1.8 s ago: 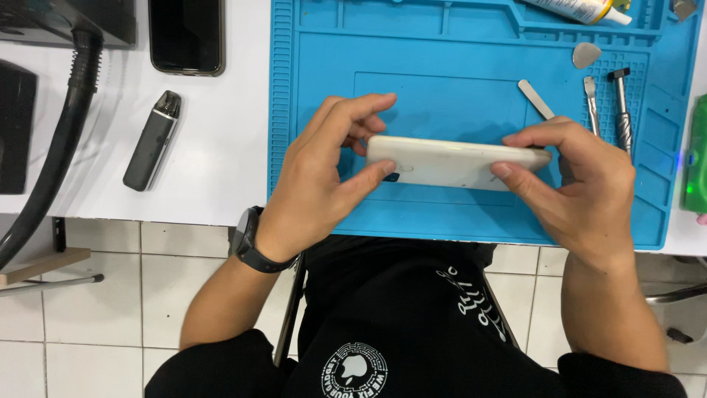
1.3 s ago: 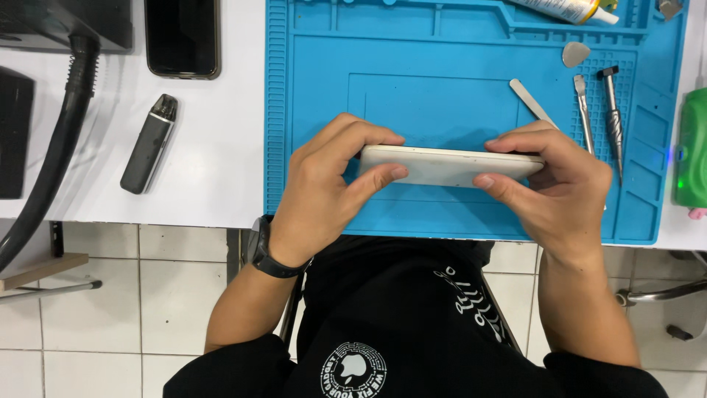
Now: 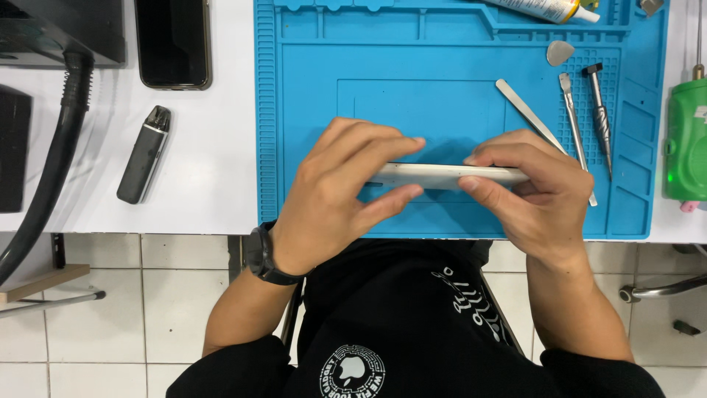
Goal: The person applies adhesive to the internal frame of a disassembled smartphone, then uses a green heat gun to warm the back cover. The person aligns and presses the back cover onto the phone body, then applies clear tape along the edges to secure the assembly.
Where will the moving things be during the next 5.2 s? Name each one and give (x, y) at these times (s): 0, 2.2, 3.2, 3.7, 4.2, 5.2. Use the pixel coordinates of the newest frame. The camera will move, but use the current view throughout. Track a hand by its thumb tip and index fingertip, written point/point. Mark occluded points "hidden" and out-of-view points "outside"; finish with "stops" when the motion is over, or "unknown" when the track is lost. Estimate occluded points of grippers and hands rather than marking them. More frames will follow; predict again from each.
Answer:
white Samsung smartphone: (444, 176) (405, 240) (421, 252) (420, 250) (442, 245) (462, 264)
pink tape dispenser: hidden outside (409, 128) (415, 127) stops
left hand: (423, 195)/(418, 154) (407, 215)/(403, 203) (438, 220)/(438, 178) (439, 222)/(437, 172) (462, 226)/(467, 166) (467, 254)/(464, 235)
right hand: (462, 181)/(473, 169) outside (450, 149)/(447, 157) (480, 172)/(475, 174) (467, 175)/(461, 176) (509, 282)/(511, 236)

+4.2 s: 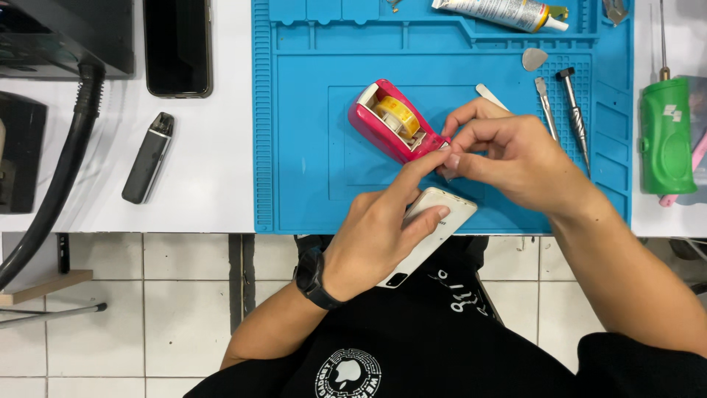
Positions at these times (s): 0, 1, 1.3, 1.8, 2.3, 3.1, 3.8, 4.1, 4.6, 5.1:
white Samsung smartphone: (425, 234) (442, 249) (437, 249) (434, 249) (435, 250) (452, 275) (404, 232) (448, 210) (456, 222) (456, 237)
left hand: (444, 216)/(446, 158) (445, 239)/(443, 222) (442, 244)/(440, 220) (440, 238)/(434, 218) (445, 246)/(441, 230) (456, 294)/(440, 231) (354, 217)/(355, 201) (381, 224)/(358, 194) (410, 231)/(400, 213) (427, 253)/(419, 234)
right hand: (448, 169)/(443, 170) (486, 266)/(486, 221) (489, 275)/(468, 232) (470, 269)/(456, 232) (450, 235)/(454, 221) (471, 264)/(454, 248) (471, 294)/(427, 240) (496, 223)/(510, 201) (497, 247)/(518, 216) (468, 254)/(480, 229)

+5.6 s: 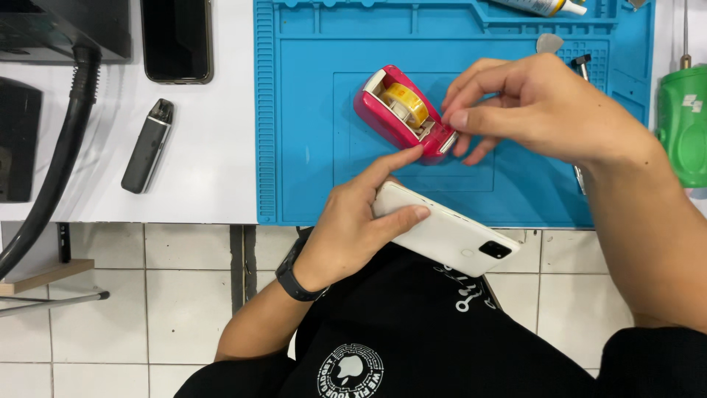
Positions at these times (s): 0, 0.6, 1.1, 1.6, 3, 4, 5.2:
white Samsung smartphone: (446, 229) (438, 228) (452, 226) (455, 221) (422, 177) (429, 229) (412, 236)
left hand: (425, 216)/(423, 156) (424, 216)/(430, 154) (447, 222)/(456, 146) (444, 216)/(434, 148) (458, 197)/(420, 148) (474, 265)/(417, 202) (424, 250)/(427, 156)
right hand: (452, 124)/(446, 135) (461, 149)/(461, 147) (455, 157)/(456, 156) (479, 244)/(481, 178) (504, 263)/(474, 197) (508, 238)/(496, 242) (440, 134)/(440, 143)

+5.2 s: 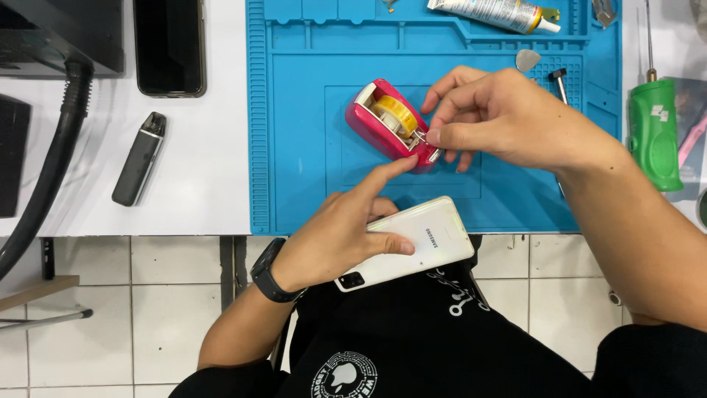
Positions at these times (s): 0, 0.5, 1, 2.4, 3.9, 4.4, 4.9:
white Samsung smartphone: (407, 243) (399, 246) (417, 236) (374, 151) (377, 173) (398, 185) (411, 227)
left hand: (418, 257)/(418, 166) (414, 259)/(417, 166) (431, 250)/(446, 157) (389, 175)/(347, 114) (423, 199)/(375, 134) (442, 216)/(393, 155) (452, 269)/(405, 190)
right hand: (431, 145)/(431, 154) (450, 163)/(446, 164) (446, 166)/(446, 171) (466, 224)/(516, 188) (476, 244)/(482, 184) (468, 190)/(476, 199) (474, 250)/(467, 246)

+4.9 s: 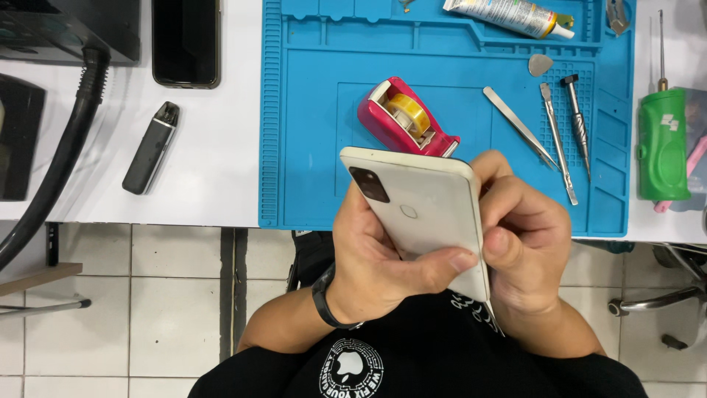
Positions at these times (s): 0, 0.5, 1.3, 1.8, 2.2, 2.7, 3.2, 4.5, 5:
white Samsung smartphone: (424, 221) (446, 238) (436, 228) (415, 238) (409, 238) (429, 228) (433, 230) (457, 238) (454, 236)
left hand: (465, 263)/(419, 185) (462, 293)/(447, 196) (426, 231)/(423, 209) (430, 224)/(427, 162) (432, 224)/(431, 161) (449, 223)/(452, 151) (446, 223)/(451, 156) (467, 233)/(457, 214) (465, 232)/(454, 211)
right hand: (488, 244)/(478, 242) (465, 268)/(460, 211) (455, 226)/(464, 199) (444, 138)/(443, 151) (449, 150)/(452, 153) (461, 163)/(461, 166) (457, 168)/(454, 169) (518, 274)/(503, 222) (489, 263)/(485, 221)

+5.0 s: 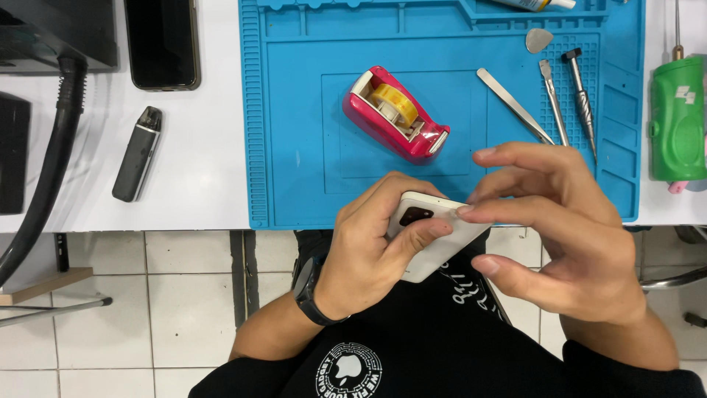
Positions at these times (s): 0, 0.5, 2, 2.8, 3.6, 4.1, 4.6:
white Samsung smartphone: (437, 234) (438, 236) (412, 237) (449, 223) (452, 229) (464, 271) (452, 247)
left hand: (447, 231)/(438, 207) (452, 237)/(443, 224) (389, 214)/(384, 204) (411, 210)/(419, 195) (407, 241)/(429, 178) (426, 325)/(399, 275) (362, 282)/(330, 242)
right hand: (475, 262)/(471, 217) (459, 234)/(474, 214) (449, 282)/(428, 208) (466, 251)/(460, 207) (473, 230)/(435, 203) (466, 248)/(434, 257) (534, 257)/(449, 213)

